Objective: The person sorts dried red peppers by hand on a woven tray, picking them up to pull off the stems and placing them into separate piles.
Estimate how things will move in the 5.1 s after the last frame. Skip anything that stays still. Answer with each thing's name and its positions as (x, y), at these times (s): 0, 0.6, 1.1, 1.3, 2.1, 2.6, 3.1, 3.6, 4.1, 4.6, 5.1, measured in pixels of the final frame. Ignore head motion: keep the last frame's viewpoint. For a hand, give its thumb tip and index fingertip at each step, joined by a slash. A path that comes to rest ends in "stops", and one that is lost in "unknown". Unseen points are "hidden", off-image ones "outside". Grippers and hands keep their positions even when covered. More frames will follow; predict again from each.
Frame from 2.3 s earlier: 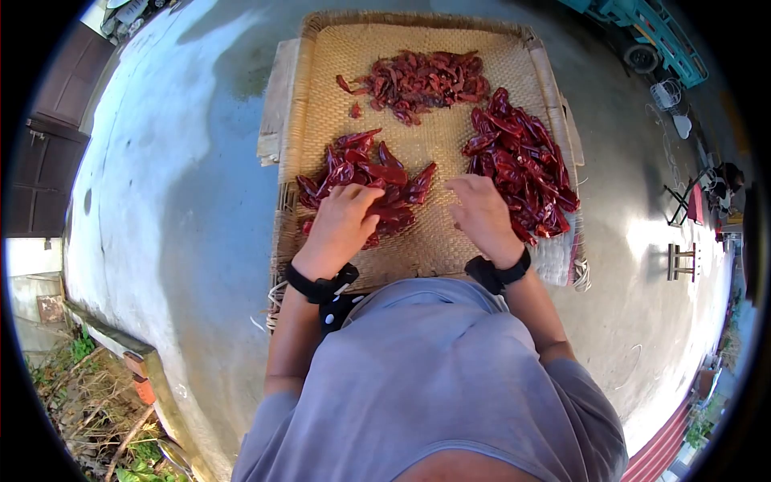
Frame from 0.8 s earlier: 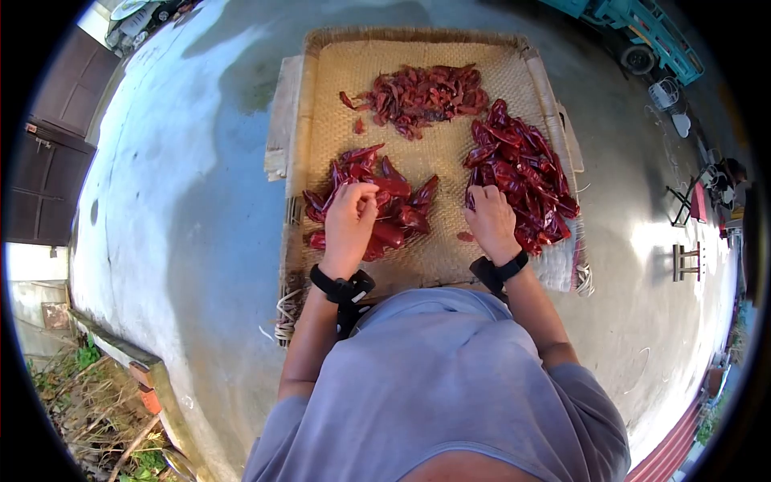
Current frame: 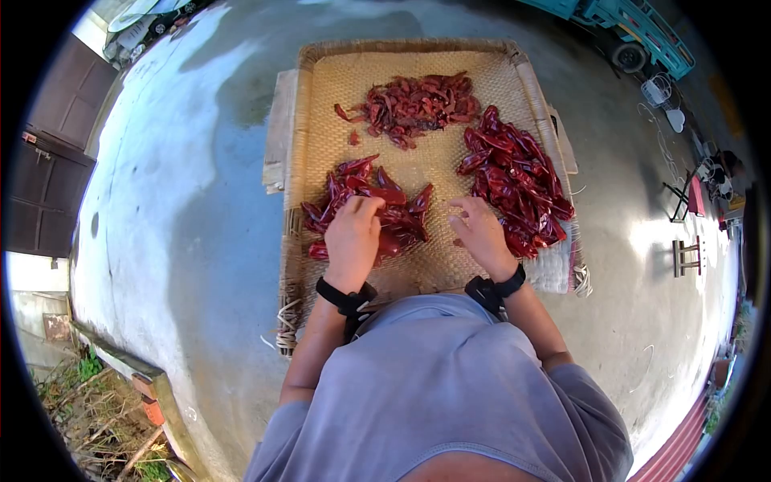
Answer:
long dried red pepper: hidden hidden hidden hidden (466, 166) (380, 184) (384, 195) (384, 195) hidden hidden hidden
dried red pepper: hidden hidden hidden hidden hidden hidden (489, 115) (441, 138) (374, 188) (390, 185) (395, 199)
left hand: (373, 219)/(378, 202) (383, 215)/(383, 199) (372, 213)/(373, 198) (348, 205)/(344, 188) (371, 224)/(348, 195) (372, 222)/(347, 195) (373, 223)/(348, 196) (373, 224)/(353, 196) (342, 206)/(338, 182) (360, 214)/(353, 192) (397, 217)/(388, 202)
right hand: (453, 223)/(451, 203) (472, 231)/(467, 214) (467, 213)/(466, 192) (475, 209)/(475, 193) (471, 163)/(467, 157) (380, 176)/(380, 170) (477, 138)/(472, 130) (449, 148)/(437, 134) (385, 190)/(376, 178) (406, 168)/(395, 169) (400, 167)/(387, 176)

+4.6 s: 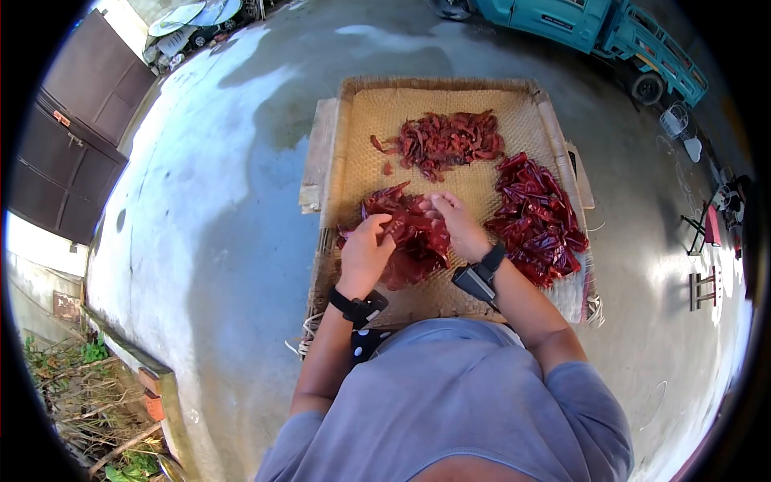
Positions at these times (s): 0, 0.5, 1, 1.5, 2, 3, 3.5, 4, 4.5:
dried red pepper: hidden hidden (504, 168) (490, 175) (427, 196) hidden hidden hidden hidden
left hand: (390, 237)/(385, 216) (424, 242)/(417, 227) (367, 208)/(369, 191) (373, 205)/(372, 194) (407, 212)/(401, 202) (415, 236)/(410, 204) (416, 236)/(407, 206) stops
right hand: (434, 198)/(424, 199) (429, 196)/(417, 204) (511, 174)/(505, 154) (499, 182)/(490, 169) (429, 203)/(423, 205) (513, 173)/(513, 159) (515, 187)/(519, 175) (509, 184)/(509, 172) (513, 180)/(507, 168)

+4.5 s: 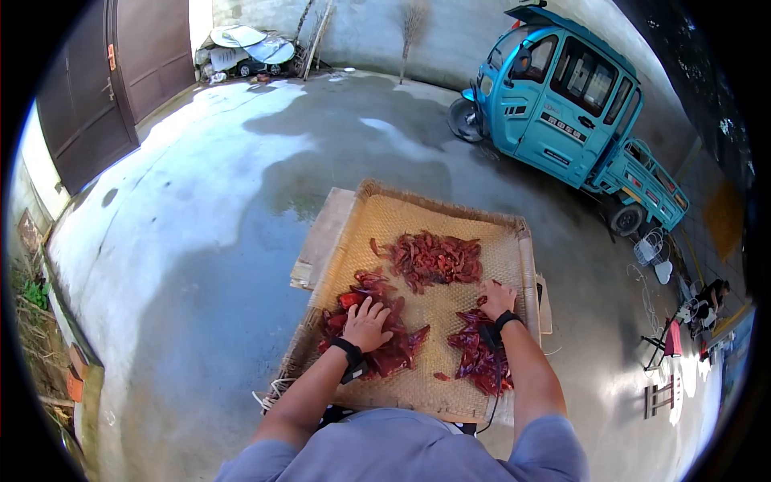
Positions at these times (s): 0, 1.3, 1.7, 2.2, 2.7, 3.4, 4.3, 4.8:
glossy dark red dried pepper: hidden hidden (501, 308) (408, 327) (390, 337) hidden hidden hidden
left hand: (391, 335)/(387, 310) (375, 316)/(377, 296) (389, 334)/(389, 308) (386, 334)/(386, 305) (376, 331)/(386, 307) stops
right hand: (483, 303)/(481, 292) (449, 315)/(449, 305) (510, 310)/(507, 302) (413, 331)/(411, 316) (494, 308)/(496, 298) (418, 329)/(415, 317) (438, 301)/(437, 297) (496, 294)/(496, 285)

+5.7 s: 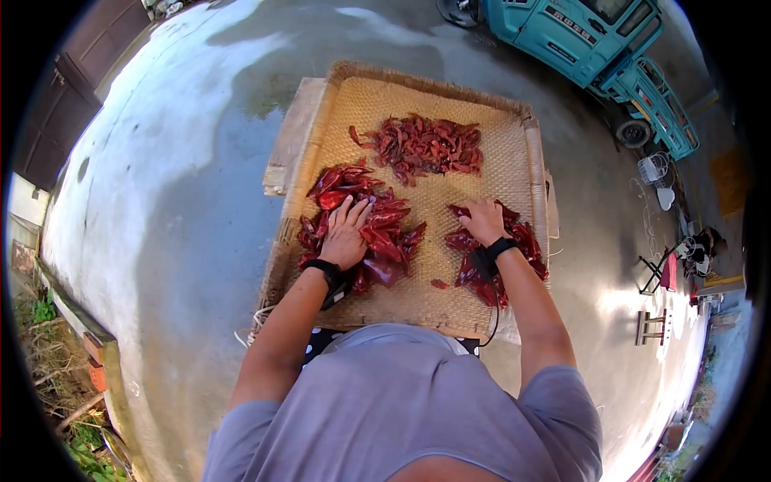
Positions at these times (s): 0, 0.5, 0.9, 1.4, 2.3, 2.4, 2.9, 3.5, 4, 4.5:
dried red pepper: hidden hidden hidden hidden hidden hidden hidden (457, 218) (457, 217) (416, 238)
left hand: (363, 236)/(368, 205) (366, 235)/(370, 206) (363, 235)/(368, 205) (360, 231)/(370, 201) (344, 222)/(343, 196) (367, 236)/(374, 218) (393, 268)/(401, 237) (392, 270)/(399, 239) (399, 249)/(407, 233) (385, 230)/(390, 217)
right hand: (466, 220)/(466, 208) (421, 224)/(419, 209) (490, 217)/(483, 202) (475, 214)/(482, 196) (418, 227)/(423, 202) (461, 207)/(463, 197) (494, 205)/(498, 198) (459, 224)/(461, 216) (458, 221)/(461, 211) (412, 242)/(408, 232)

